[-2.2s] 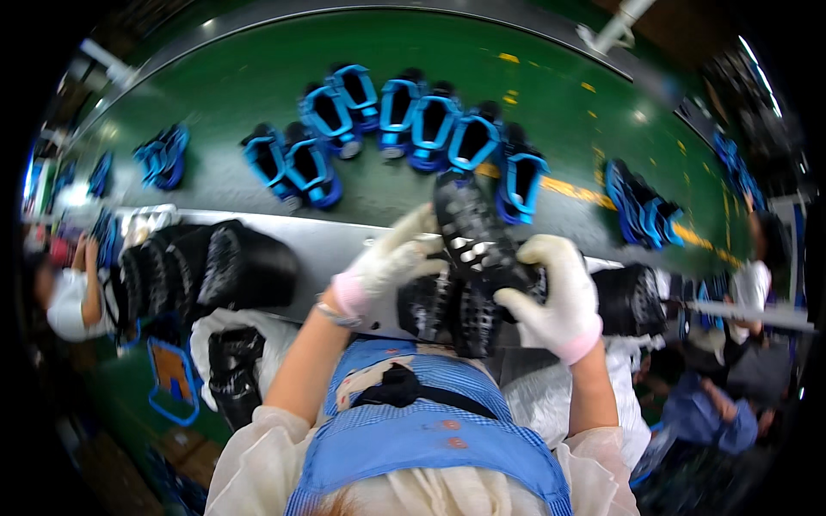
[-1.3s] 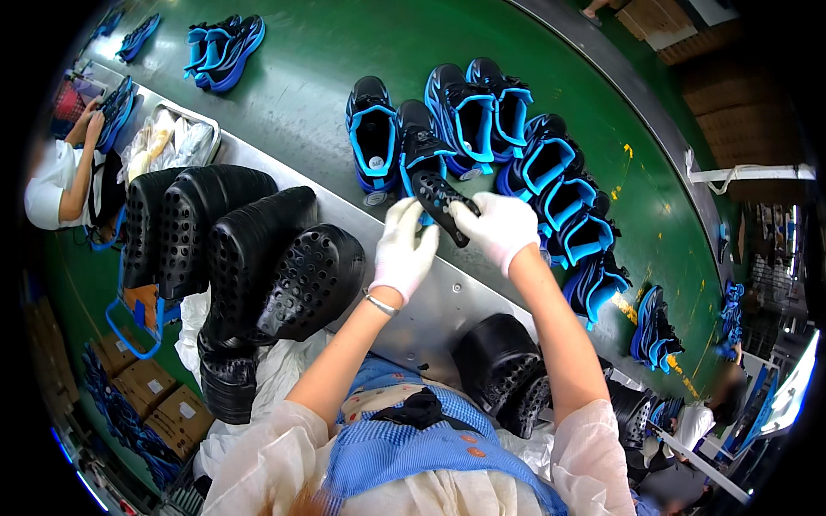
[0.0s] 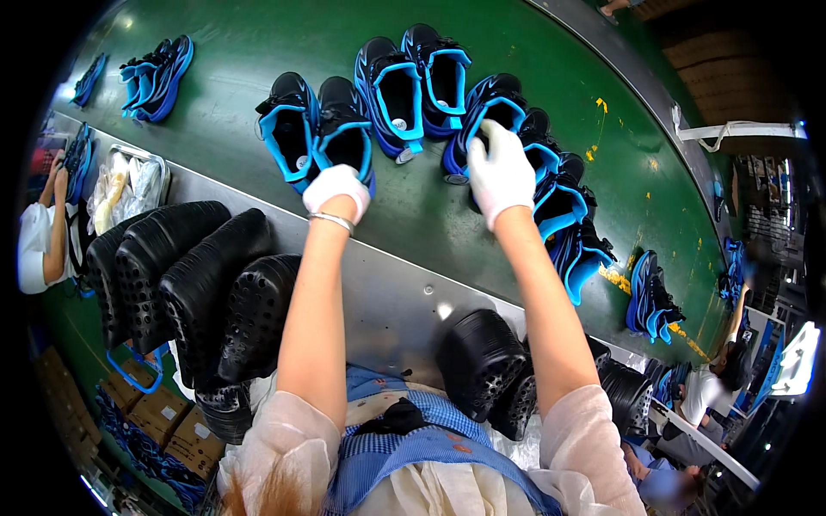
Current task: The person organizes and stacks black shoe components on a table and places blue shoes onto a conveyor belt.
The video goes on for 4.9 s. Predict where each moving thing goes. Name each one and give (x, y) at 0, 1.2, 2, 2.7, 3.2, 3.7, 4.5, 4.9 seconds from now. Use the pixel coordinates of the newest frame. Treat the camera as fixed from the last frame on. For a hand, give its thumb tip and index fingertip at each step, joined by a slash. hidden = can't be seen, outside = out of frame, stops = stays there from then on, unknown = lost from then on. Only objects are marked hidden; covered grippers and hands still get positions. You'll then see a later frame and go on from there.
black perforated shoe insert: hidden (648, 409) (639, 407) (663, 426) (502, 346) (455, 253) (437, 236) (428, 228)
black and blue sneaker: (343, 132) (281, 100) stops
black and blue sneaker: (390, 95) (399, 181) (403, 188) (403, 188) (403, 188) (410, 184) (405, 178) (395, 176)
black and blue sneaker: (439, 77) (463, 191) (460, 175) stops
black and blue sneaker: (484, 121) (509, 157) stops
left hand: (357, 185)/(354, 185) (448, 253)/(465, 238) (427, 286)/(434, 264) (430, 293)/(438, 273) (508, 310)/(517, 302) (439, 262)/(433, 254) (440, 257)/(432, 256) (430, 256)/(419, 256)
right hand: (472, 143)/(482, 128) (649, 401)/(654, 394) (622, 427)/(641, 408) (645, 443)/(665, 430) (523, 399)/(541, 349) (474, 283)/(491, 270) (410, 198)/(404, 184) (445, 230)/(458, 236)

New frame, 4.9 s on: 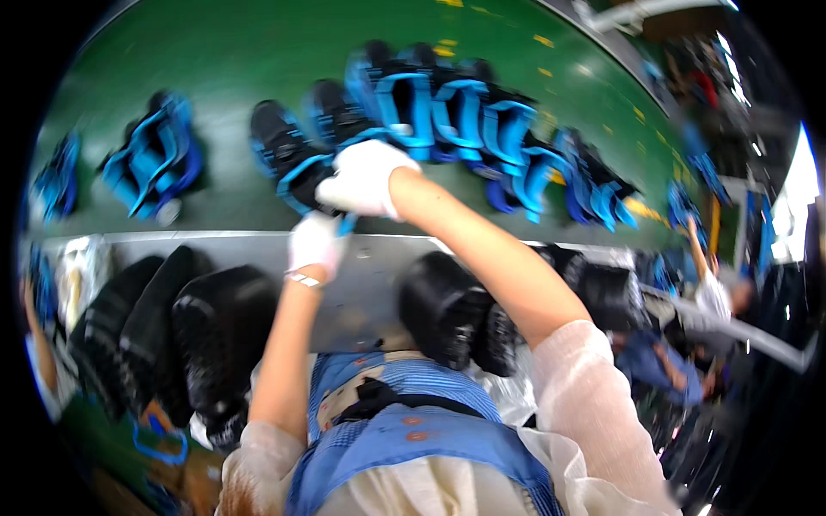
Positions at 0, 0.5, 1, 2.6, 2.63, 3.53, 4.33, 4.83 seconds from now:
black perforated shoe insert: (323, 196) (663, 311) (643, 304) stops
black perforated shoe insert: hidden hidden hidden (345, 219) (345, 214) (306, 183) hidden hidden
black and blue sneaker: (294, 161) (280, 164) (282, 162) (283, 160) (283, 161) (284, 163) (283, 163) (225, 125)
left hand: (346, 223)/(337, 227) (331, 211)/(315, 201) (321, 228)/(308, 201) (313, 217)/(311, 205) (317, 223)/(312, 208) (340, 220)/(328, 210) (341, 208)/(334, 204) (255, 171)/(245, 158)
right hand: (327, 192)/(350, 192) (657, 337)/(662, 342) (647, 326)/(658, 315) (368, 246)/(391, 217) (365, 238)/(391, 212) (312, 177)/(342, 165) (277, 164)/(269, 154) (552, 215)/(551, 188)

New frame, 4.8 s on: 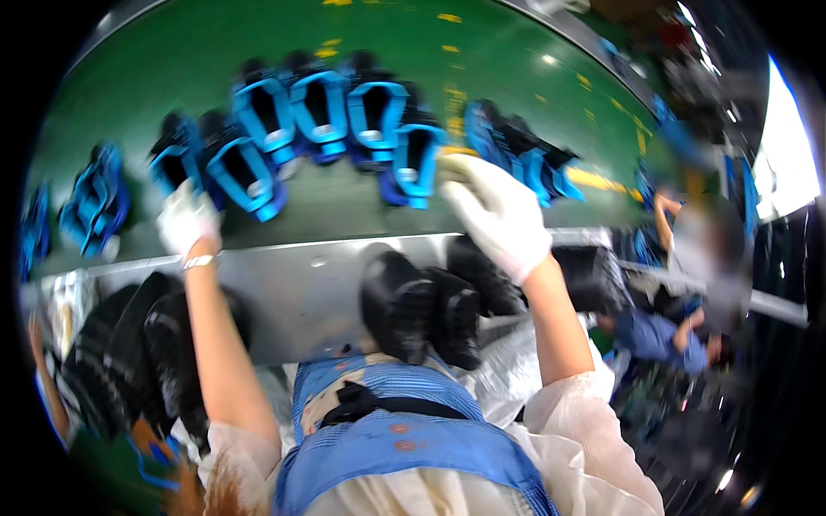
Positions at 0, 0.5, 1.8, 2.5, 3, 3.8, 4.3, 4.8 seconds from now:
black perforated shoe insert: (458, 320) (458, 320) (461, 316) (339, 269) (259, 214) hidden hidden hidden
black and blue sneaker: (177, 157) (152, 181) stops
black and blue sneaker: (241, 165) (241, 165) (241, 165) (241, 165) (241, 165) (222, 157) (200, 159) (175, 157)
black and blue sneaker: (318, 106) (318, 106) (318, 106) (318, 106) (318, 106) (318, 106) (318, 106) (335, 117)
left hand: (200, 196)/(192, 185) (260, 248)/(256, 231) (325, 277)/(327, 264) (314, 246)/(329, 231) (224, 203)/(236, 200) (273, 199)/(269, 200) (234, 193)/(227, 191) (323, 168)/(313, 162)
right hand: (450, 193)/(449, 166) (618, 309)/(633, 294) (464, 364)/(474, 338) (379, 321)/(379, 268) (270, 243)/(300, 225) (224, 171)/(229, 167) (225, 144)/(242, 138) (361, 160)/(363, 151)

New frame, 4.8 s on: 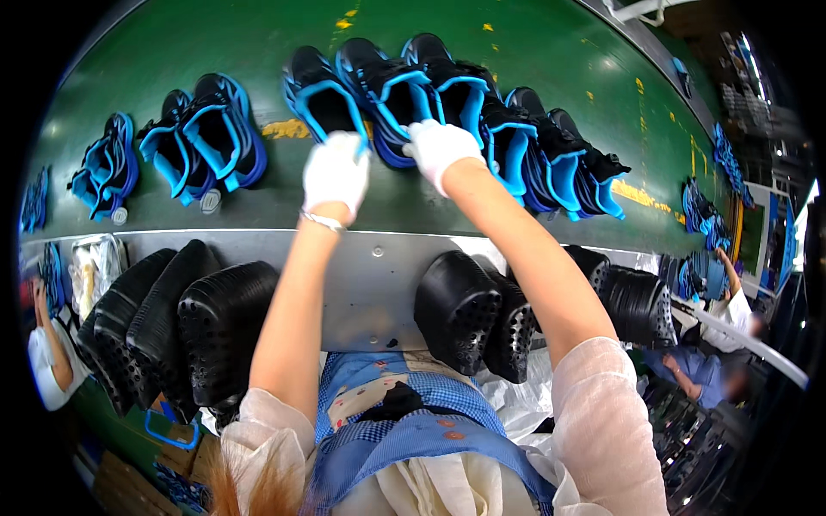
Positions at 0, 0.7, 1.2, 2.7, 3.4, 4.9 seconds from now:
black perforated shoe insert: (516, 335) (505, 310) (505, 301) (422, 179) hidden hidden
black perforated shoe insert: hidden hidden hidden hidden (530, 356) (544, 340)
black and blue sneaker: (323, 101) (380, 150) (389, 166) (355, 145) (359, 134) (284, 126)
black and blue sneaker: (387, 99) (413, 125) stops
left hand: (371, 152)/(360, 144) (412, 200)/(397, 180) (402, 284)/(400, 266) (398, 236)/(388, 202) (407, 205)/(403, 207) (440, 282)/(439, 265)
right hand: (412, 147)/(415, 139) (491, 372)/(506, 338) (470, 368)/(483, 333) (426, 191)/(453, 182) (365, 156)/(375, 156) (537, 384)/(552, 342)

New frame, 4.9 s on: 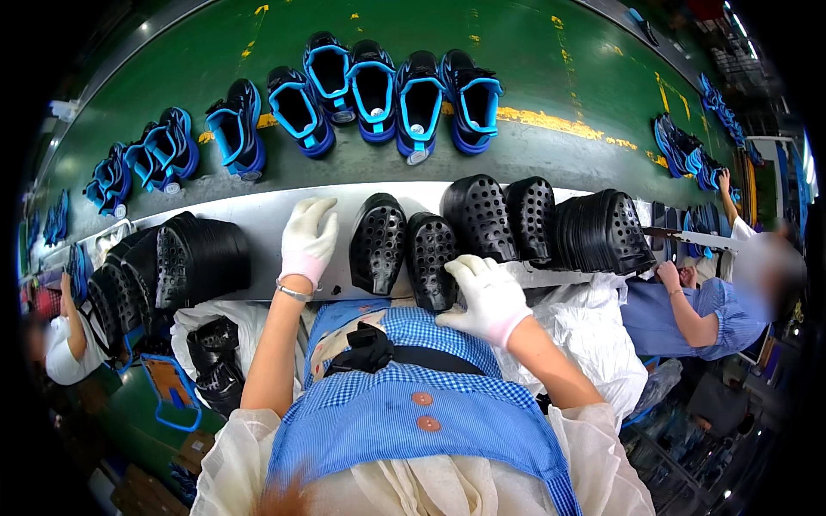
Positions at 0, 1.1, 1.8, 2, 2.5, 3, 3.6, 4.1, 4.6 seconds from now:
black perforated shoe insert: (434, 261) (324, 213) (299, 125) (295, 105) hidden hidden hidden hidden hidden
black perforated shoe insert: hidden hidden hidden hidden hidden hidden (450, 231) (462, 241) (465, 243)
black and blue sneaker: (299, 112) (299, 112) (281, 99) (287, 102) (298, 101) (286, 101) (240, 110) stops
black and blue sneaker: (329, 75) (329, 75) (329, 75) (329, 75) (329, 75) (329, 75) (311, 73) (303, 119) (303, 119)
left hand: (331, 216)/(331, 203) (299, 180)/(323, 171) (292, 145)/(289, 130) (313, 151)/(310, 131) (330, 144)/(328, 150) (317, 138)/(311, 142) (331, 110)/(325, 98) (324, 184)/(316, 161) (356, 228)/(355, 213)
right hand: (445, 317)/(454, 267) (346, 258)/(363, 217) (308, 137)/(332, 130) (296, 111)/(320, 106) (307, 124)/(314, 120) (285, 112)/(282, 101) (419, 285)/(431, 245) (413, 302)/(419, 268) (418, 297)/(417, 260)

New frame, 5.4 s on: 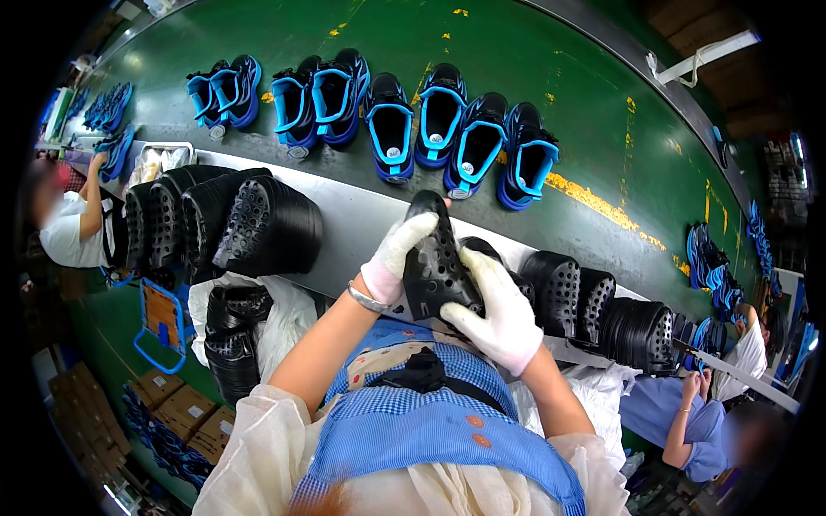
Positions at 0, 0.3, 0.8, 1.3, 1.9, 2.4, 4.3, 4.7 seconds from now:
black perforated shoe insert: (436, 261) (412, 215) (397, 132) hidden hidden hidden hidden hidden
black perforated shoe insert: hidden hidden (519, 327) (519, 327) (519, 327) (519, 327) (534, 327) (477, 262)
black and blue sneaker: (390, 126) (390, 126) (394, 123) (398, 123) (384, 91) (367, 101) stops
black and blue sneaker: (440, 116) (440, 116) (440, 116) (440, 116) (440, 116) (446, 153) (429, 149) (429, 149)
left hand: (429, 214)/(448, 204) (398, 166)/(405, 172) (407, 172)/(405, 164) (413, 176)/(413, 176) (421, 127)/(418, 103) (466, 208)/(452, 200) (490, 253)/(490, 240) (468, 222)/(484, 221)
right hand: (446, 313)/(465, 254) (411, 245)/(432, 229) (403, 133)/(421, 136) (384, 123)/(393, 125) (456, 188)/(472, 170) (527, 214)/(531, 208) (527, 380)/(553, 338) (480, 303)/(503, 259)

